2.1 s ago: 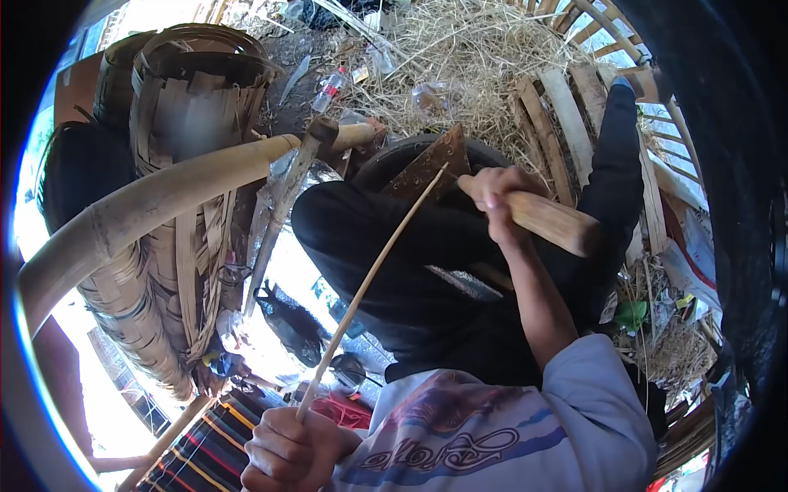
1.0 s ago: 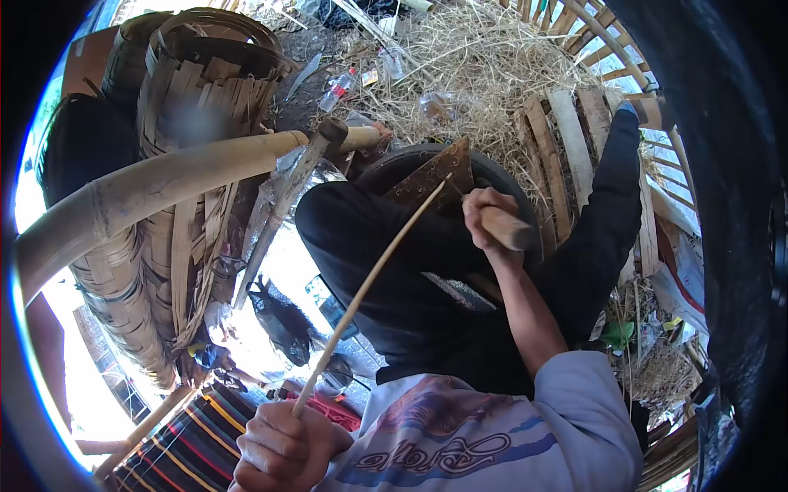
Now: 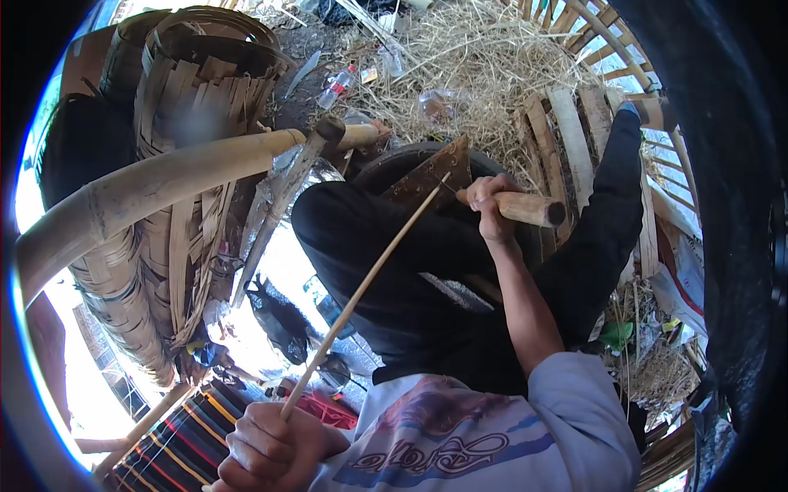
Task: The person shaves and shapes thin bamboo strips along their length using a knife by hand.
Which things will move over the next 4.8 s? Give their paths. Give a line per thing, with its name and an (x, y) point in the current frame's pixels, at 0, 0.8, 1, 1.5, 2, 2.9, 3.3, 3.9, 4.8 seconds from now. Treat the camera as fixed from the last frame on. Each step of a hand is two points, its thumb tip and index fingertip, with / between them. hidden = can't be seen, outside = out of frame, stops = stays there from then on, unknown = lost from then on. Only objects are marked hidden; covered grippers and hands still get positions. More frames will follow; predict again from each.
thin bamboo strip: (339, 323) (331, 324) (329, 324) (324, 320) (291, 326) (293, 75) (288, 76) (291, 63) (166, 360)
wooden-handled knife: (502, 204) (509, 208) (487, 214) (509, 215) (482, 212) (401, 193) (397, 197) (392, 191) (420, 233)
right hand: (478, 192)/(486, 197) (487, 195)/(493, 204) (456, 205)/(470, 208) (483, 202)/(489, 206) (452, 204)/(464, 208) (397, 213)/(405, 192) (395, 217)/(402, 197) (392, 212)/(398, 191) (413, 242)/(413, 219)

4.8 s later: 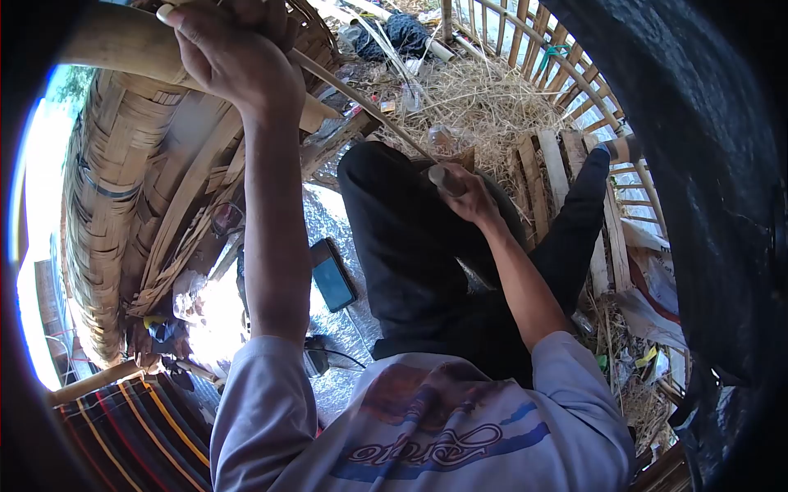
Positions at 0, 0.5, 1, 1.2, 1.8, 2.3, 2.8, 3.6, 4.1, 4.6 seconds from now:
thin bamboo strip: (318, 70) (301, 134) (278, 164) (282, 163) (284, 160) (280, 167) (277, 174) (287, 165) (294, 170) (285, 181)
wooden-handled knife: (448, 181) (525, 171) (515, 166) (485, 186) (508, 182) (510, 181) (510, 184) (488, 187) (483, 194) (494, 184)
left hand: (180, 13)/outside (312, 135)/(344, 137) (284, 159)/(314, 158) (294, 159)/(321, 157) (287, 162)/(316, 165) (281, 158)/(312, 167) (273, 165)/(304, 174) (295, 145)/(320, 155) (305, 160)/(331, 170) (297, 170)/(324, 174)
right hand: (441, 188)/(444, 169) (503, 154)/(508, 163) (491, 150)/(499, 159) (462, 168)/(469, 177) (488, 165)/(495, 176) (488, 164)/(494, 175) (488, 163)/(493, 175) (463, 169)/(474, 180) (455, 182)/(467, 192) (467, 175)/(475, 187)

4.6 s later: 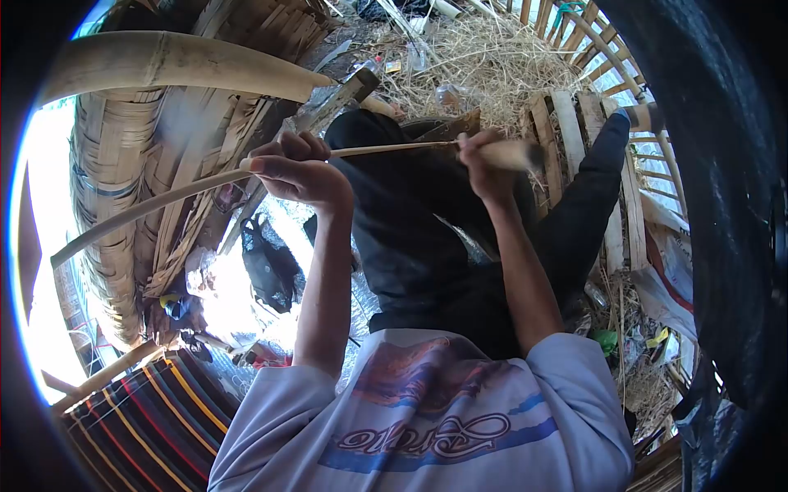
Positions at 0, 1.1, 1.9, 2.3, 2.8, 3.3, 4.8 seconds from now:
thin bamboo strip: (245, 173) (257, 152) (255, 160) (266, 153) (254, 157) (251, 152) (252, 160)
wooden-handled knife: (492, 153) (492, 156) (507, 157) (486, 166) (509, 156) (501, 156) (496, 168)
left hand: (252, 163)/(289, 158) (267, 149)/(305, 145) (265, 155)/(302, 149) (283, 139)/(315, 136) (261, 146)/(301, 144) (261, 142)/(301, 144) (257, 145)/(293, 146)
right hand: (462, 143)/(472, 155) (464, 147)/(475, 158) (471, 133)/(480, 146) (461, 149)/(469, 158) (481, 132)/(489, 146) (470, 138)/(482, 147) (470, 154)/(481, 159)

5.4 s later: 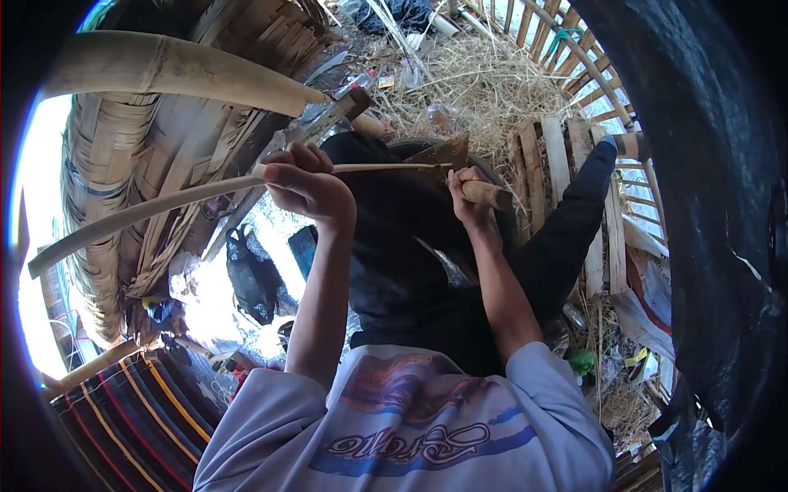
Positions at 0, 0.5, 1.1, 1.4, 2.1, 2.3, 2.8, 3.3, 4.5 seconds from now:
thin bamboo strip: (252, 181) (245, 176) (241, 166) (248, 162) (248, 162) (250, 158) (251, 153) (258, 153) (364, 169)
wooden-handled knife: (475, 191) (491, 200) (494, 190) (512, 186) (484, 199) (465, 196) (482, 201) (467, 192) (515, 176)
left hand: (263, 168)/(295, 168) (252, 170)/(290, 174) (249, 155)/(288, 157) (260, 161)/(293, 163) (256, 143)/(292, 152) (252, 133)/(290, 136) (262, 141)/(298, 141) (268, 141)/(304, 142) (272, 221)/(313, 200)
right hand: (454, 174)/(461, 183) (465, 177)/(473, 189) (471, 168)/(475, 179) (489, 168)/(494, 177) (452, 174)/(463, 184) (443, 180)/(452, 187) (455, 178)/(462, 188) (441, 184)/(450, 188) (494, 157)/(502, 165)

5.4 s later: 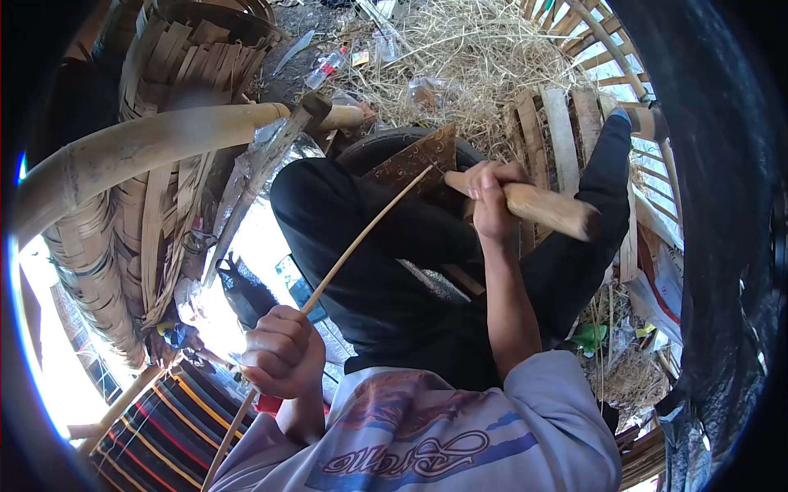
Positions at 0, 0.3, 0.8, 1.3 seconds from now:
wooden-handled knife: (512, 197) (531, 188) (486, 187) (484, 189)
left hand: (239, 371)/(281, 370) (235, 354)/(268, 364) (245, 356)/(272, 365) (244, 353)/(272, 363)
right hand: (482, 172)/(487, 181) (507, 163)/(512, 176) (462, 169)/(470, 177) (458, 178)/(465, 184)

